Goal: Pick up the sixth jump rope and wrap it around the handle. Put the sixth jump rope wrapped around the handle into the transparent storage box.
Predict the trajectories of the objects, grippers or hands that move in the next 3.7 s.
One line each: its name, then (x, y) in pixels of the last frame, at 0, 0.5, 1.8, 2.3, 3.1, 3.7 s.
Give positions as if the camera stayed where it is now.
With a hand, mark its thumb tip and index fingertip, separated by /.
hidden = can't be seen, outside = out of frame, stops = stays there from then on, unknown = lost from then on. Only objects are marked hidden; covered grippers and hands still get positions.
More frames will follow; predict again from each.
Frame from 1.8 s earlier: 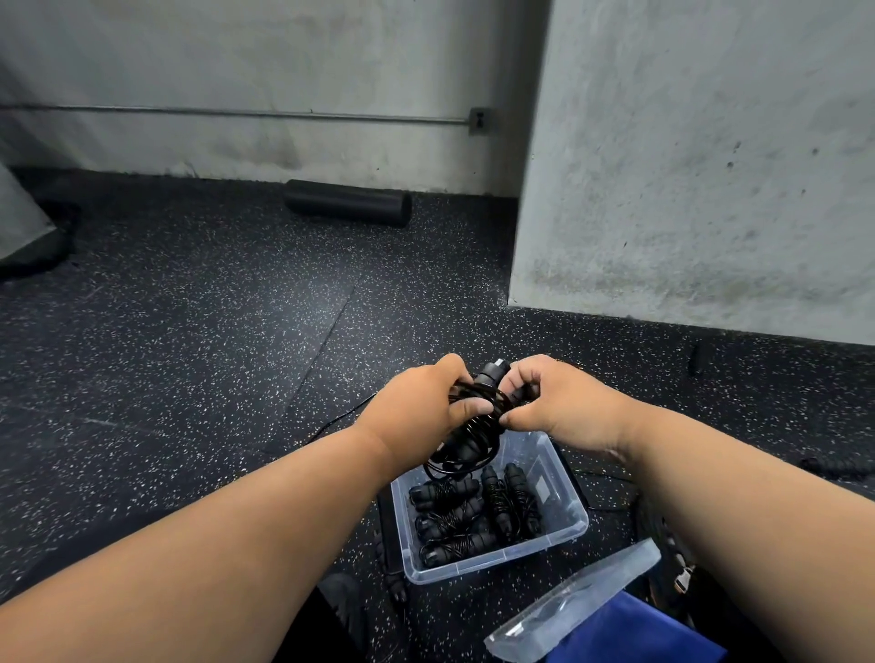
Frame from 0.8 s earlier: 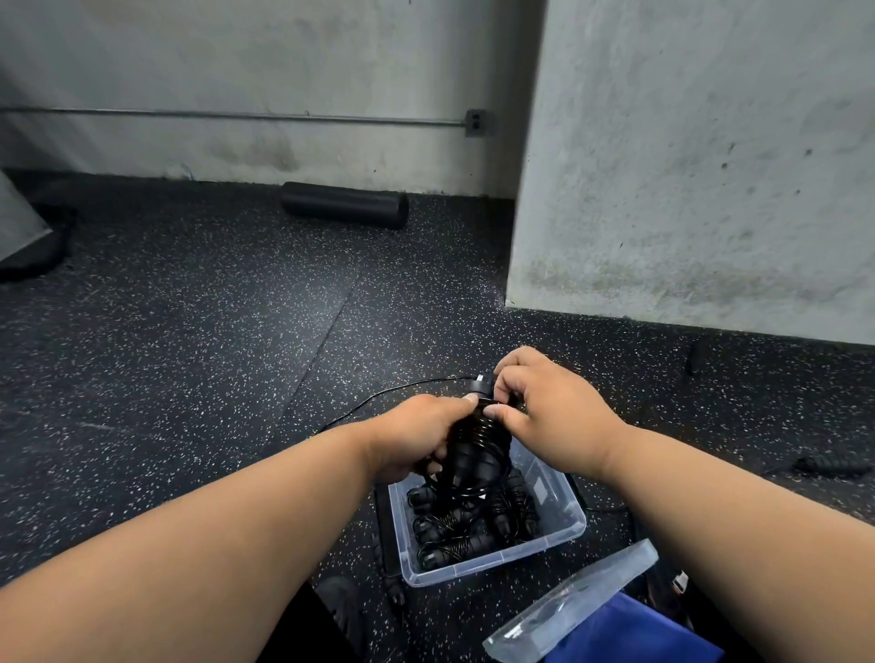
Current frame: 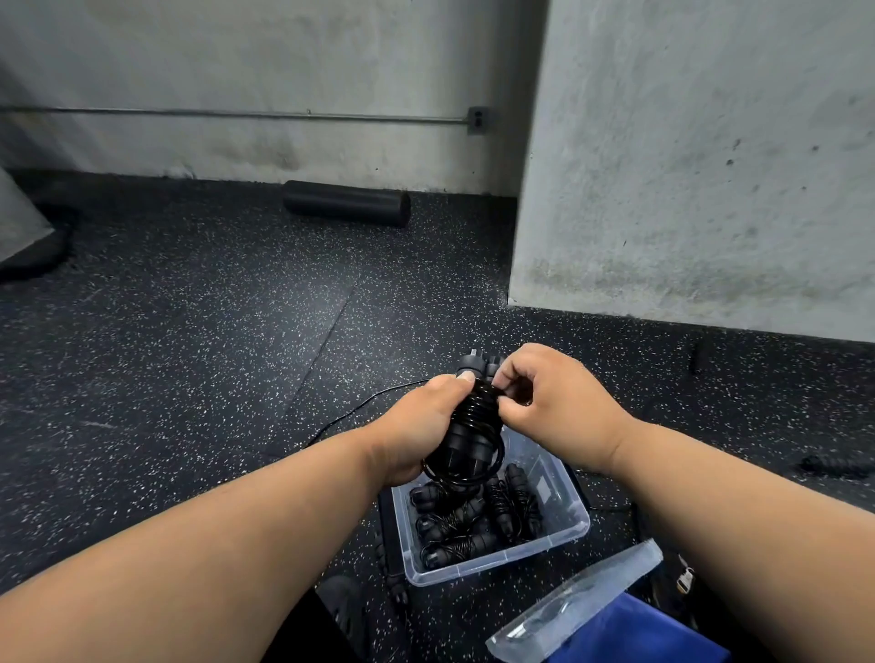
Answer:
black jump rope with foam handles: (469, 429) (465, 413) (478, 436) (462, 446) (441, 490) (434, 510)
left hand: (473, 371)/(481, 394) (466, 361)/(473, 383) (467, 476)/(469, 442) (461, 478)/(458, 401) (443, 424)/(419, 394) (438, 435)/(414, 416)
right hand: (498, 403)/(498, 399) (506, 382)/(494, 384) (509, 390)/(519, 392) (484, 400)/(481, 420) (462, 491)/(461, 502) (452, 529)/(459, 545)

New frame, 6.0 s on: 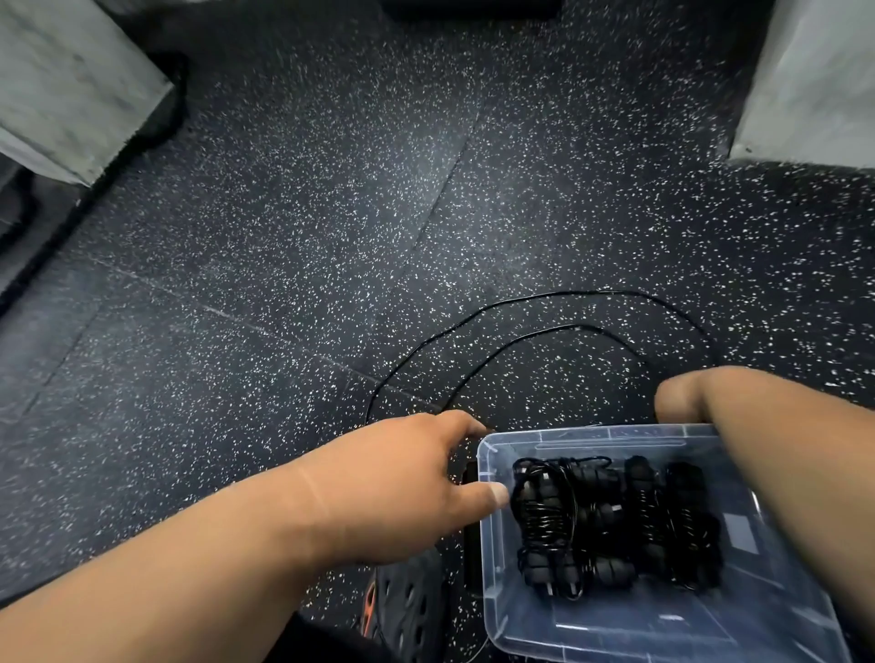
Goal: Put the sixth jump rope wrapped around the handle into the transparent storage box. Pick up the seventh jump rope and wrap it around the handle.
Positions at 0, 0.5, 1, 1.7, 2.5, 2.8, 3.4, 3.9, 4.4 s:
black jump rope with foam handles: (567, 309) (567, 309) (549, 300) (560, 289) (470, 434) hidden hidden hidden outside
left hand: (514, 488)/(493, 418) (519, 477)/(502, 410) (512, 456)/(495, 388) (515, 462)/(495, 387) (559, 472)/(428, 336) (628, 456)/(590, 482) (218, 102)/(300, 206) outside outside/(434, 234)
right hand: (666, 433)/(679, 437) (676, 409)/(681, 397) (678, 382)/(675, 379) (634, 355)/(641, 356) (571, 377)/(583, 405) unknown

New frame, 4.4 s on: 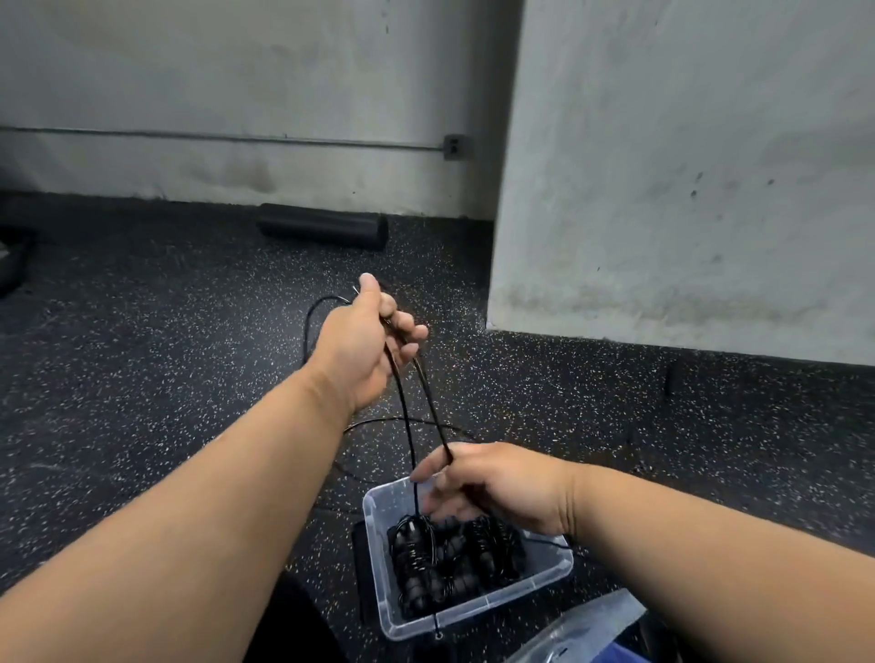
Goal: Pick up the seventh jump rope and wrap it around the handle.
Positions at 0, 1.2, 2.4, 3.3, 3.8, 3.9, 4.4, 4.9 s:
black jump rope with foam handles: (417, 403) (467, 441) (447, 476) (447, 513) (461, 529) (458, 544) (453, 495) (490, 549)
left hand: (364, 275)/(387, 311) (471, 368)/(494, 401) (443, 338)/(449, 378) (447, 445)/(481, 416) (452, 374)/(462, 421) (452, 382)/(460, 427) (345, 318)/(372, 345) (463, 538)/(517, 503)
right hand: (440, 480)/(416, 477) (467, 377)/(464, 390) (486, 501)/(448, 485) (443, 444)/(455, 484) (471, 554)/(459, 576) (464, 566)/(461, 602) (463, 504)/(462, 531) (502, 355)/(490, 381)

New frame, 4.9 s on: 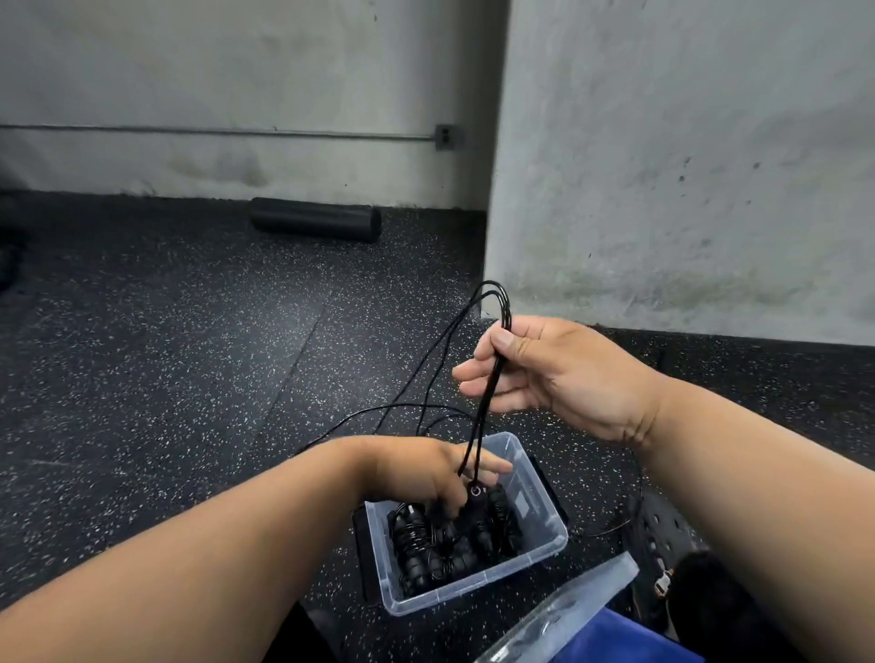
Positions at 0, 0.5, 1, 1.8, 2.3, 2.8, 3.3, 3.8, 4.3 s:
black jump rope with foam handles: (476, 492) (470, 433) (445, 425) (421, 427) (447, 436) (480, 412) (456, 318) (453, 315) (446, 408)
left hand: (458, 510)/(510, 476) (439, 346)/(463, 367) (411, 324)/(440, 343) (384, 308)/(428, 325) (405, 320)/(443, 342) (471, 391)/(457, 360) (470, 381)/(455, 352) (452, 385)/(445, 356) (430, 459)/(426, 420)
right hand: (490, 331)/(479, 357) (496, 379)/(489, 383) (459, 417)/(441, 436) (437, 434)/(404, 458) (444, 456)/(404, 474) (520, 414)/(515, 398) (502, 364)/(532, 270) (432, 426)/(465, 447) (464, 443)/(478, 433)

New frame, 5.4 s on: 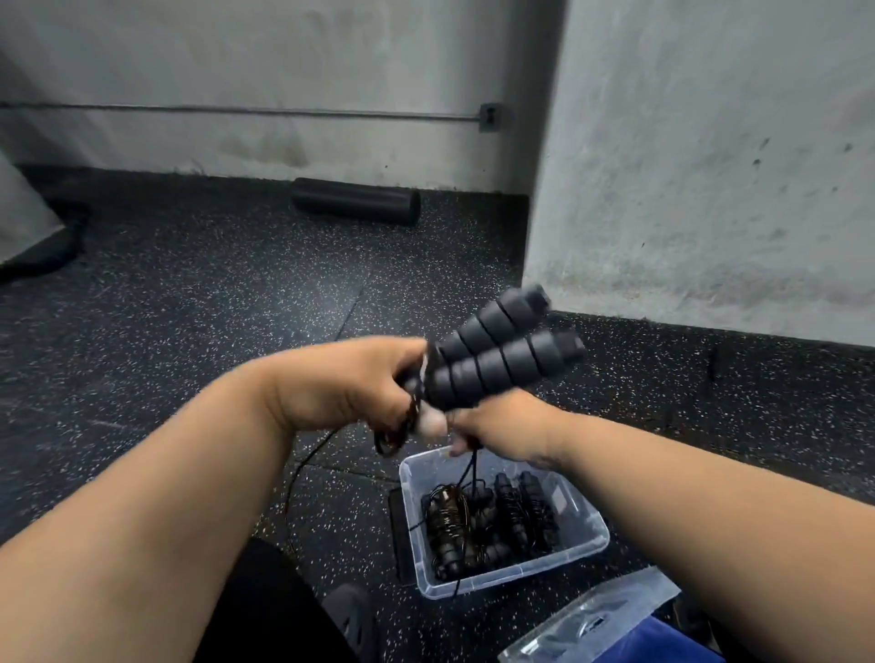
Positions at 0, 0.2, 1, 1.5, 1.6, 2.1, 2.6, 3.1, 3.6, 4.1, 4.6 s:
black jump rope with foam handles: (481, 358) (355, 308) (332, 274) (384, 292) (404, 300) (518, 329) (556, 321) (538, 350) (533, 339) (544, 365) (521, 356)
left hand: (446, 440)/(473, 395) (369, 345)/(331, 313) (348, 309)/(312, 279) (393, 326)/(362, 303) (404, 336)/(378, 311) (516, 377)/(501, 331) (549, 375)/(557, 337) (501, 418)/(519, 356) (502, 400)/(512, 352) (497, 437)/(514, 409) (488, 413)/(489, 389)
right hand: (442, 419)/(443, 428) (398, 467)/(389, 472) (429, 367)/(433, 385) (514, 338)/(540, 349) (516, 342)/(538, 355) (536, 360)/(574, 274) (550, 368)/(514, 361) (529, 405)/(515, 402) (521, 386)/(517, 388) (547, 354)/(528, 348) (545, 382)/(532, 392)

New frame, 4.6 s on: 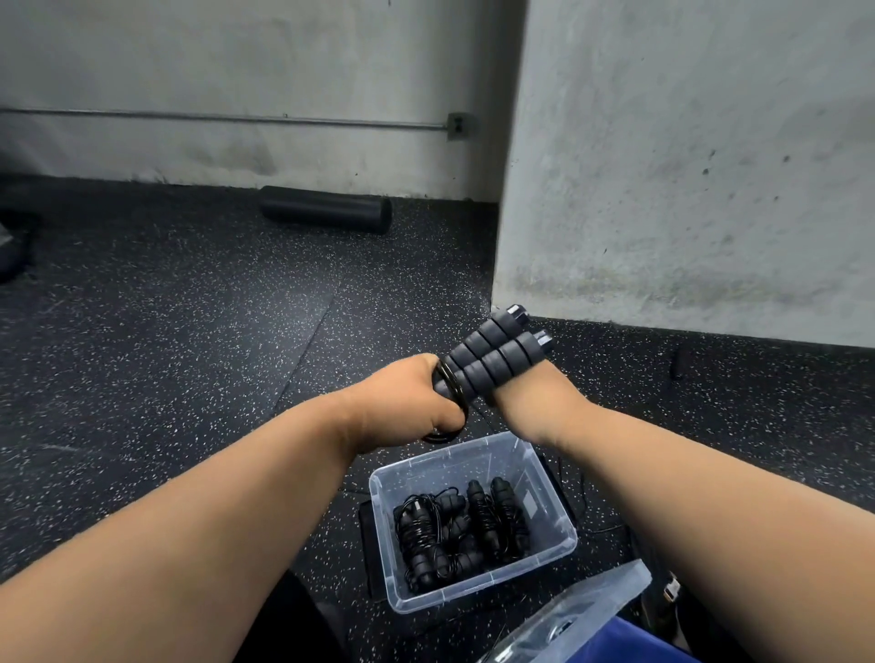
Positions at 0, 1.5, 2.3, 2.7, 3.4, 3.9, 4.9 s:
black jump rope with foam handles: (481, 365) (481, 367) (446, 372) (444, 407) (497, 424) (442, 366) (502, 426)
left hand: (448, 424)/(450, 400) (447, 421)/(470, 336) (411, 427)/(418, 397) (418, 435)/(421, 411) (444, 466)/(475, 418) (413, 404)/(427, 354) (453, 446)/(500, 390)
right hand: (506, 390)/(493, 400) (488, 395)/(487, 415) (463, 429)/(492, 438) (445, 433)/(470, 433) (473, 384)/(495, 404) (447, 418)/(472, 434) (493, 365)/(532, 391)

